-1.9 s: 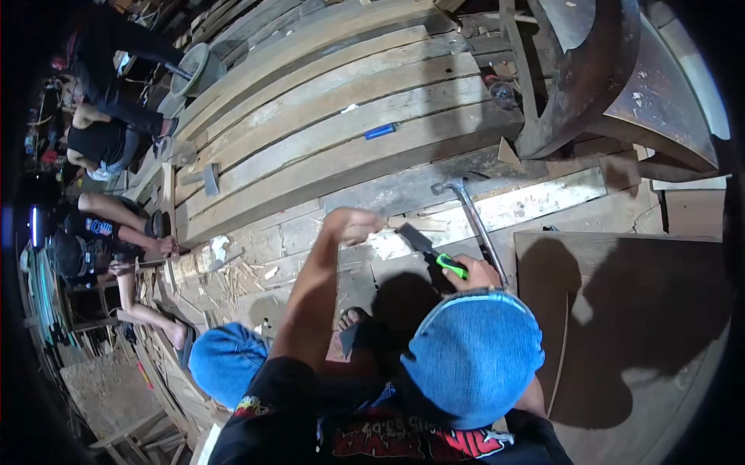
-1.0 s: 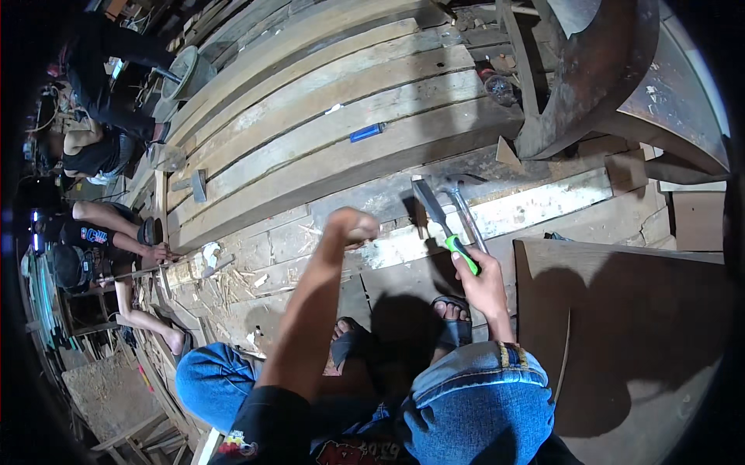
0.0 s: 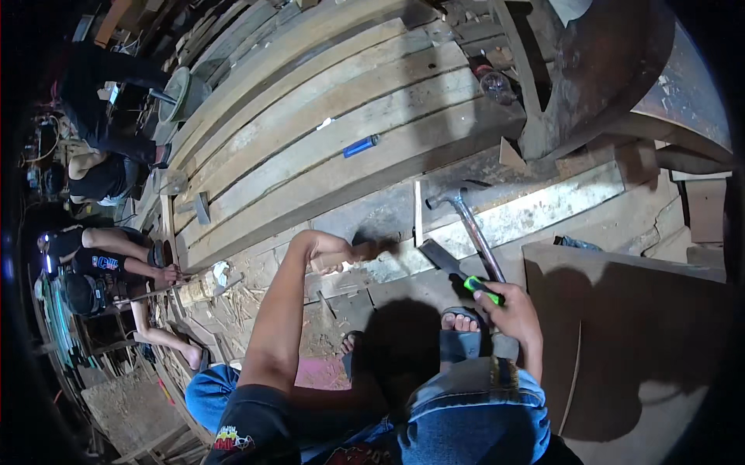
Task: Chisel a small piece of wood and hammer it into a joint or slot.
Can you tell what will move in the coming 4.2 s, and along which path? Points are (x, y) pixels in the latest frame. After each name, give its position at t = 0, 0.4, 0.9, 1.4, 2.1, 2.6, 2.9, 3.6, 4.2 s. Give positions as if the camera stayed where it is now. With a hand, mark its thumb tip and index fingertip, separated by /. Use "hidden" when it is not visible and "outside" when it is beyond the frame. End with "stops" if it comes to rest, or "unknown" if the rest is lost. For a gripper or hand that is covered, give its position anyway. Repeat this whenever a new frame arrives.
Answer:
green-handled chisel: (461, 276) (459, 282) (462, 282) (467, 282) (469, 264) (427, 212) (377, 169) (362, 176) (348, 169)
brown wooden stick: (370, 248) (364, 253) (281, 244) (353, 230) (351, 227) (344, 209) (346, 202) (346, 203) hidden
left hand: (354, 262)/(354, 267) (362, 259)/(354, 270) (275, 251)/(277, 265) (345, 265)/(339, 242) (305, 194)/(331, 218) (280, 178)/(309, 198) (283, 173)/(315, 193) (293, 165)/(324, 180) (356, 201)/(358, 182)
right hand: (479, 295)/(481, 287) (476, 303)/(481, 298) (480, 298)/(483, 297) (485, 301)/(492, 287) (487, 280)/(491, 269) (427, 193)/(433, 195) (367, 152)/(375, 152) (351, 163)/(356, 162) (328, 185)/(340, 162)

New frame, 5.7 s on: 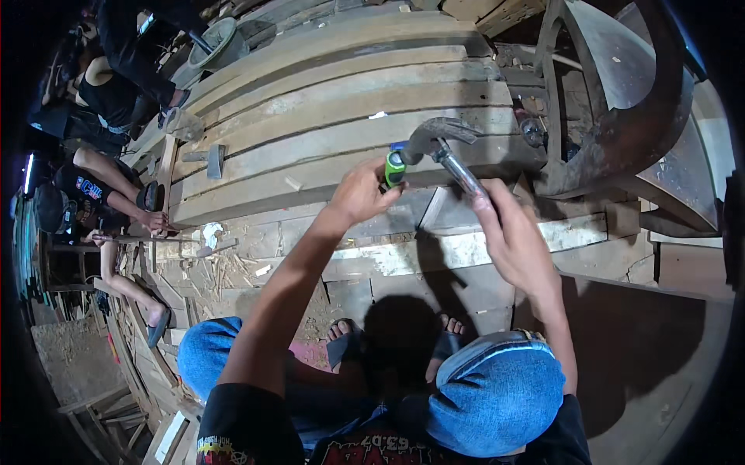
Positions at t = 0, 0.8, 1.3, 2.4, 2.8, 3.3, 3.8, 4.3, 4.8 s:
green-handled chisel: (393, 170) (398, 167) (397, 175) (343, 189) (320, 152) (351, 118) (355, 105) (390, 115) (426, 105)
claw hammer: (460, 172) (475, 153) (453, 173) (468, 274) (479, 280) (483, 278) (486, 269) (486, 285) (486, 285)
brown wooden stick: hidden hidden hidden hidden (364, 216) (367, 150) (360, 148) (372, 150) (384, 151)
left hand: (406, 190)/(395, 178) (408, 187)/(394, 177) (410, 189)/(394, 177) (359, 185)/(349, 186) (351, 162)/(339, 159) (372, 127)/(367, 117) (369, 120)/(352, 111) (388, 141)/(379, 128) (392, 146)/(384, 107)
right hand: (481, 203)/(482, 197) (487, 187)/(486, 178) (475, 195)/(477, 195) (464, 287)/(465, 290) (476, 294)/(478, 299) (478, 291)/(480, 294) (480, 289)/(491, 278) (385, 125)/(369, 66) (437, 82)/(446, 75)

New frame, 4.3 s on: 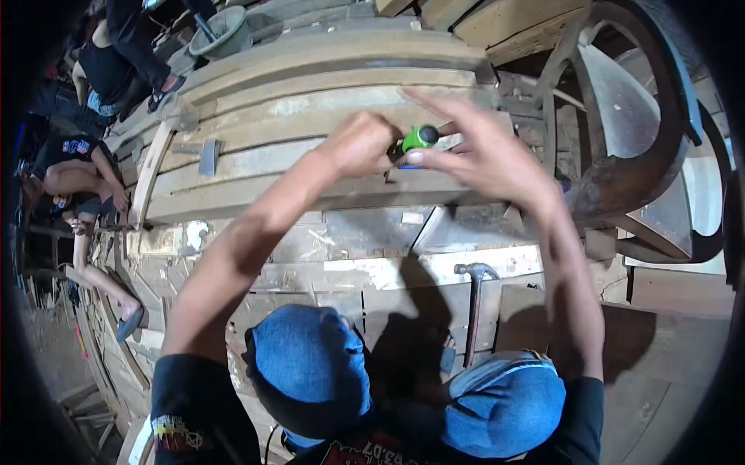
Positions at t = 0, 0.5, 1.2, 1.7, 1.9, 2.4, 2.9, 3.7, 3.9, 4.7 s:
green-handled chisel: (417, 139) (446, 135) (432, 139) (426, 127) (421, 128) (423, 125) (430, 124) (421, 127) (415, 122) (410, 122)
claw hammer: (474, 305) (474, 305) (474, 305) (474, 305) (474, 305) (474, 289) (538, 210) (522, 125) (582, 158) (580, 189)
brown wooden stick: (389, 168) (400, 171) (388, 171) (386, 172) (385, 173) (382, 171) (379, 170) stops
left hand: (405, 162)/(396, 148) (410, 168)/(402, 128) (411, 164)/(411, 131) (412, 159)/(411, 136) (410, 155)/(407, 142) (408, 148)/(406, 138) (404, 149)/(407, 135) (406, 149)/(403, 136) (410, 147)/(411, 135) (397, 152)/(393, 142)
right hand: (422, 152)/(415, 92) (467, 116)/(473, 110) (449, 124)/(458, 114) (441, 125)/(451, 111) (443, 159)/(481, 112) (464, 297)/(478, 296) (518, 221)/(513, 217) (545, 125)/(534, 137) (600, 100)/(581, 102) (589, 84)/(569, 99)

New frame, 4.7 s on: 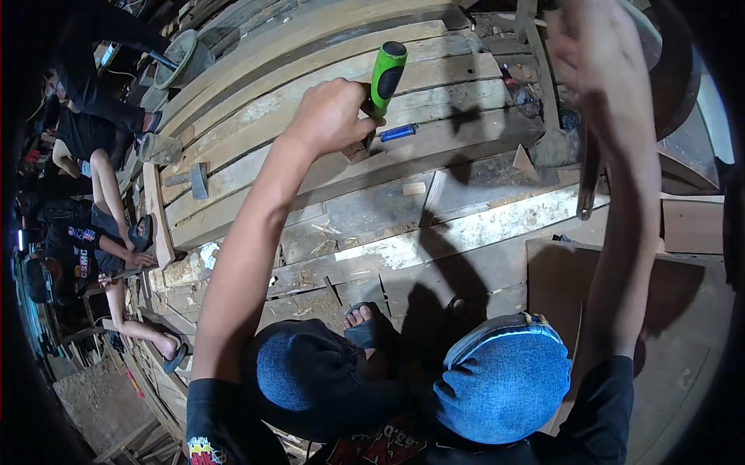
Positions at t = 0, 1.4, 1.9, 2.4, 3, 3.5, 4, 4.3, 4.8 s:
green-handled chisel: (383, 87) (435, 125) (435, 125) (435, 125) (435, 125) (437, 129) (444, 58) (466, 117) (441, 56)
claw hammer: (588, 128) (493, 164) (485, 244) (490, 256) (478, 257) (478, 257) (478, 257) hidden hidden
brown wooden stick: (355, 151) (352, 150) (334, 160) (328, 178) (339, 174) (341, 161) (338, 159) (337, 157) (334, 154)
left hand: (373, 124)/(367, 114) (351, 126)/(349, 108) (316, 176)/(316, 153) (316, 203)/(318, 181) (316, 203)/(329, 182) (317, 178)/(321, 161) (331, 163)/(329, 150) (325, 128)/(316, 134) (321, 121)/(316, 135)
right hand: outside/(546, 13) (482, 159)/(478, 177) (472, 246)/(477, 253) (490, 265)/(495, 264) (487, 185)/(497, 164) (479, 133)/(479, 113) (427, 61)/(445, 57) (458, 97)/(471, 107) (434, 35)/(450, 64)

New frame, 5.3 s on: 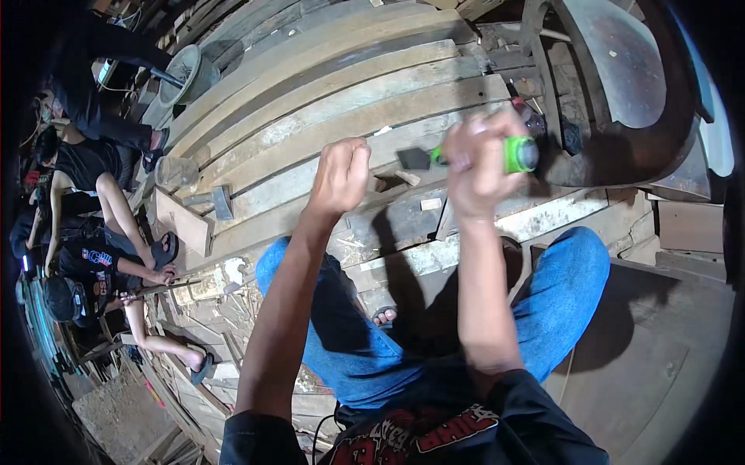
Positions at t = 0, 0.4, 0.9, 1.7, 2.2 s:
green-handled chisel: (466, 156) (458, 165) (453, 152) (451, 146) (451, 137)
left hand: (363, 150)/(358, 160) (357, 153)/(350, 165) (364, 146)/(359, 155) (360, 144)/(352, 154) (345, 135)/(339, 153)
right hand: (457, 131)/(464, 153) (477, 117)/(489, 142) (476, 107)/(475, 110) (470, 102)/(473, 122) (510, 74)/(503, 93)

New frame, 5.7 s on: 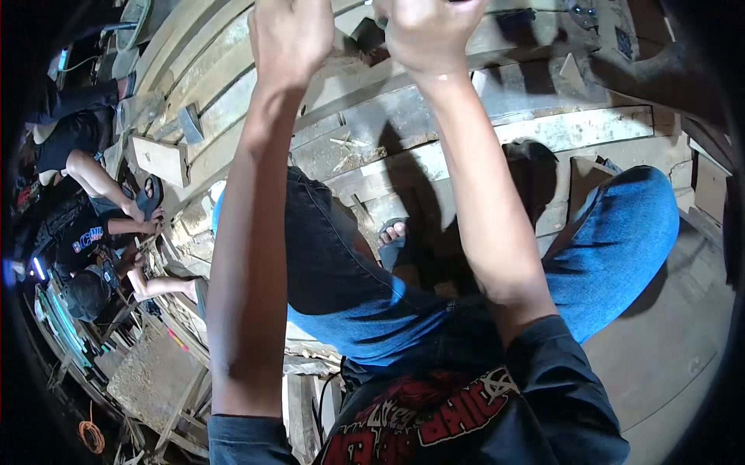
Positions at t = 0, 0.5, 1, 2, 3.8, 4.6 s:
green-handled chisel: (372, 35) (381, 42) (360, 1) (367, 5) outside outside
brown wooden stick: (345, 45) (351, 56) (326, 53) (306, 72) (312, 62) (312, 64)
left hand: outside/(297, 13) outside/(302, 26) (272, 8)/(275, 41) (282, 42)/(274, 68) (263, 21)/(271, 40) (274, 24)/(275, 41)
right hand: outside outside outside (314, 9)/(343, 20) unknown

